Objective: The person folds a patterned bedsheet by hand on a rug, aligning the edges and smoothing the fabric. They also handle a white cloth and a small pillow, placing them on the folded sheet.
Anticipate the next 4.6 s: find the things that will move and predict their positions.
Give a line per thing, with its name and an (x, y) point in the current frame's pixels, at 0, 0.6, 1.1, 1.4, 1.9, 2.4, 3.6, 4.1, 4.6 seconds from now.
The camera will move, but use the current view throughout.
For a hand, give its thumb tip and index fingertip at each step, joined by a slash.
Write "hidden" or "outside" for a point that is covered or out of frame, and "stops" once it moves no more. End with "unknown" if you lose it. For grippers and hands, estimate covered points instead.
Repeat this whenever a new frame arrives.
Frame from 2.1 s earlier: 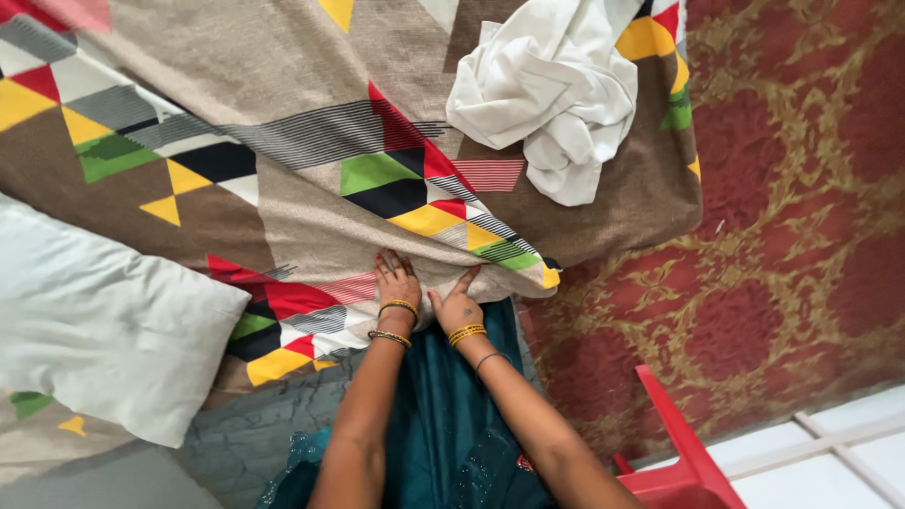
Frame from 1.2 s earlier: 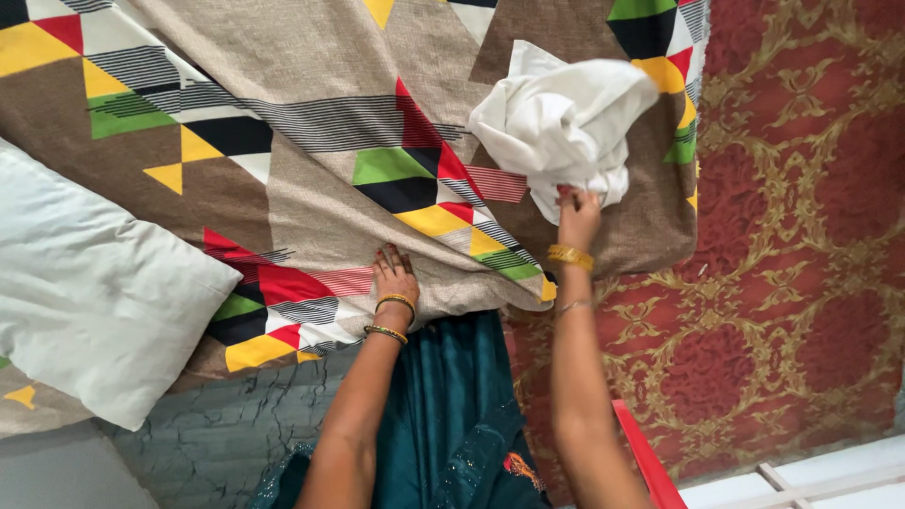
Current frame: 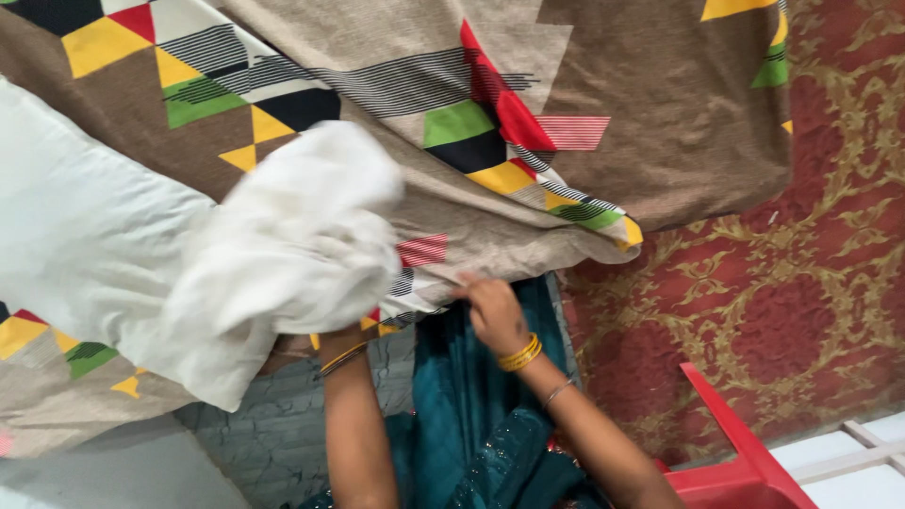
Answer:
crumpled white cloth: (294, 238) (214, 260) stops
brown geometric patterned bedsheet: (431, 127) (431, 127) (431, 127) (431, 127) (431, 127) (459, 142) (470, 143) (467, 145) (479, 141)
left hand: (305, 257)/(323, 239) (434, 257)/(417, 232) (511, 275)/(500, 240) (512, 277)/(497, 245) (549, 243)/(517, 192) (527, 216)/(497, 187) (547, 228)/(536, 205) (550, 229)/(536, 203) (558, 228)/(542, 199)
right hand: (475, 307)/(458, 290) (468, 292)/(481, 243) (465, 280)/(478, 247) (461, 281)/(460, 246) (639, 172)/(640, 173) (563, 225)/(575, 220) (583, 210)/(577, 199) (584, 210)/(580, 205) (656, 191)/(660, 186)

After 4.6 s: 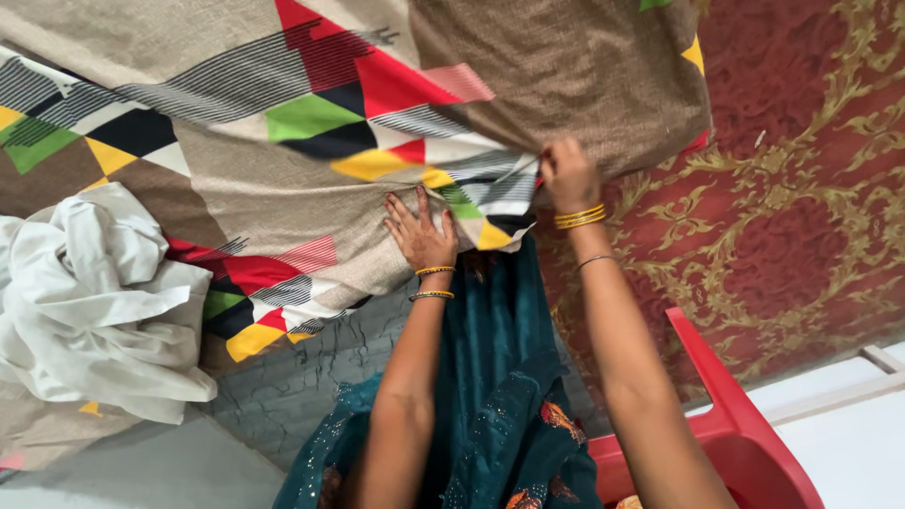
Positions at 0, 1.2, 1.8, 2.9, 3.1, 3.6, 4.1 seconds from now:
left hand: (447, 212)/(419, 184) (494, 229)/(491, 217) (496, 237)/(504, 208) (501, 238)/(505, 198) (497, 238)/(515, 204) (506, 239)/(507, 192) (495, 228)/(500, 191)
right hand: (544, 155)/(547, 150) (524, 200)/(534, 213) (633, 160)/(628, 171) (581, 158)/(583, 148) (547, 175)/(563, 150) (514, 198)/(545, 152) (504, 211)/(546, 150)

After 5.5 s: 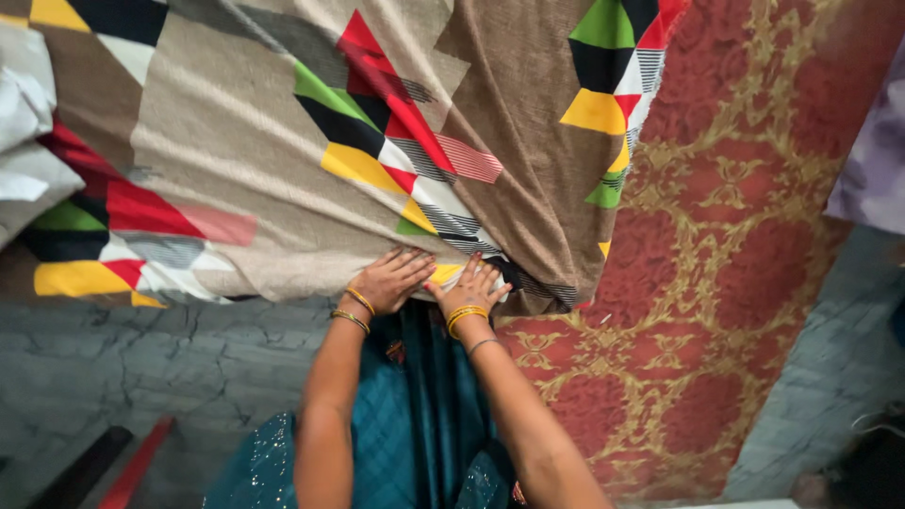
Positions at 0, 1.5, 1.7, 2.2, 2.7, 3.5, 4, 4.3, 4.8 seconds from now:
brown geometric patterned bedsheet: (353, 148) (376, 174) (372, 171) (377, 157) (379, 131) (409, 89) (455, 95) (470, 128) (505, 164)
left hand: (414, 288)/(434, 264) (449, 288)/(435, 259) (457, 285)/(454, 257) (471, 270)/(468, 247) (475, 262)/(468, 254) (474, 256)/(467, 252) (475, 262)/(466, 246) (520, 280)/(504, 259) (562, 309)/(550, 306)
right hand: (426, 284)/(482, 251) (514, 291)/(496, 273) (526, 289)/(508, 261) (524, 276)/(508, 252) (527, 286)/(506, 257) (513, 299)/(501, 257) (520, 290)/(502, 248) (542, 294)/(505, 258) (577, 274)/(562, 275)

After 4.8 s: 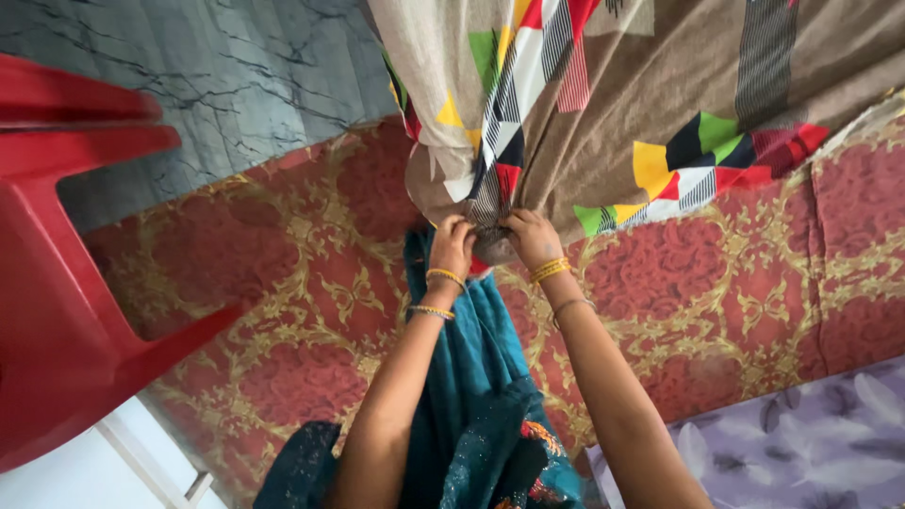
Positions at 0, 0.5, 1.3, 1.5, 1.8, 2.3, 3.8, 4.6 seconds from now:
brown geometric patterned bedsheet: (594, 99) (591, 122) (575, 127) (577, 124) (577, 132) (587, 117) (617, 118) (604, 135)
left hand: (471, 239)/(470, 225) (487, 251)/(495, 242) (498, 243)/(503, 229) (503, 238)/(505, 229) (500, 244)/(505, 233) (499, 244)/(505, 233) (545, 230)/(531, 227) (515, 278)/(520, 261)
right hand: (510, 235)/(501, 222) (530, 241)/(527, 231) (551, 218)/(577, 195) (550, 218)/(577, 197) (549, 220)/(576, 200) (549, 215)/(575, 196) (614, 199)/(627, 200) (620, 229)/(629, 224)

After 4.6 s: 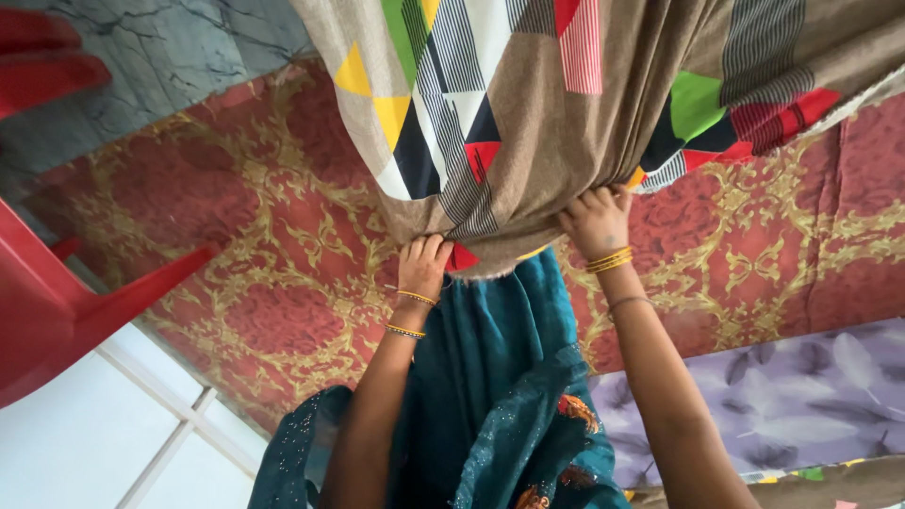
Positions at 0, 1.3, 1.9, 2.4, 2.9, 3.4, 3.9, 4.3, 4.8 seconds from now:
brown geometric patterned bedsheet: (552, 96) (544, 120) (542, 123) (538, 128) (547, 110) (549, 87) (558, 72) (548, 55) (562, 10)
left hand: (444, 259)/(450, 240) (448, 267)/(448, 256) (461, 259)/(466, 245) (494, 270)/(501, 263) (514, 217)/(522, 200) (534, 191)/(545, 141) (541, 190)/(550, 99) (539, 184)/(552, 102) (532, 154)/(545, 100)
right hand: (560, 212)/(571, 207) (533, 263)/(540, 263) (545, 284)/(553, 285) (536, 274)/(543, 269) (581, 192)/(582, 189) (617, 133)/(627, 130) (745, 165)/(742, 160) (686, 165)/(722, 152) (605, 134)/(695, 122)

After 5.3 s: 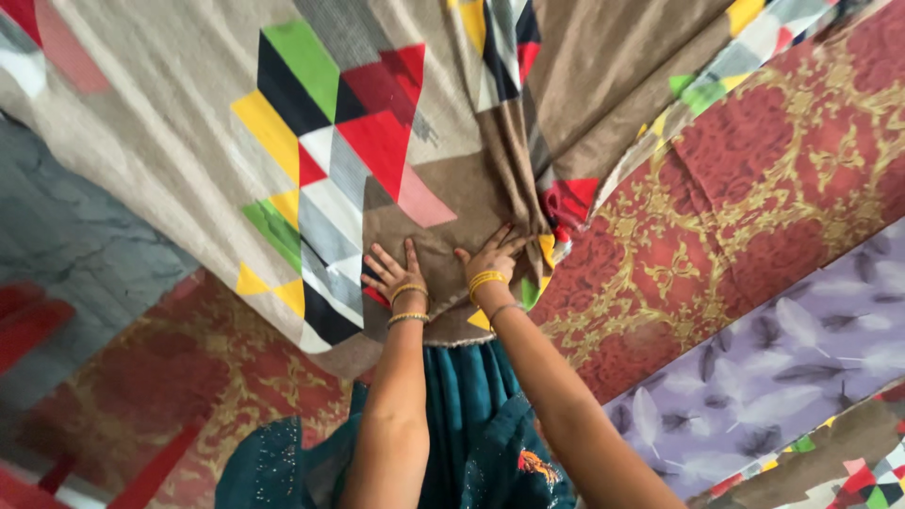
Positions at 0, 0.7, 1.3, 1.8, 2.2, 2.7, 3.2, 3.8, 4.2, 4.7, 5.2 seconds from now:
brown geometric patterned bedsheet: (382, 134) (362, 103) (358, 105) (353, 111) (357, 114) (354, 115) (372, 109) (401, 104) (392, 103) (401, 95) (428, 100)
left hand: (409, 275)/(405, 239) (412, 291)/(404, 238) (418, 292)/(403, 237) (432, 299)/(402, 237) (435, 299)/(401, 237) (419, 292)/(400, 240) (449, 258)/(421, 228) (486, 216)/(479, 185) (472, 212)/(474, 192) (495, 224)/(485, 185) (491, 212)/(487, 190)
right hand: (457, 250)/(516, 221) (454, 252)/(514, 223) (455, 251)/(514, 221) (455, 251)/(514, 224) (455, 250)/(514, 222) (454, 252)/(512, 223) (454, 258)/(506, 226) (554, 175)/(559, 170) (514, 197)/(529, 194) (563, 192)/(562, 193) (688, 190)/(689, 182)

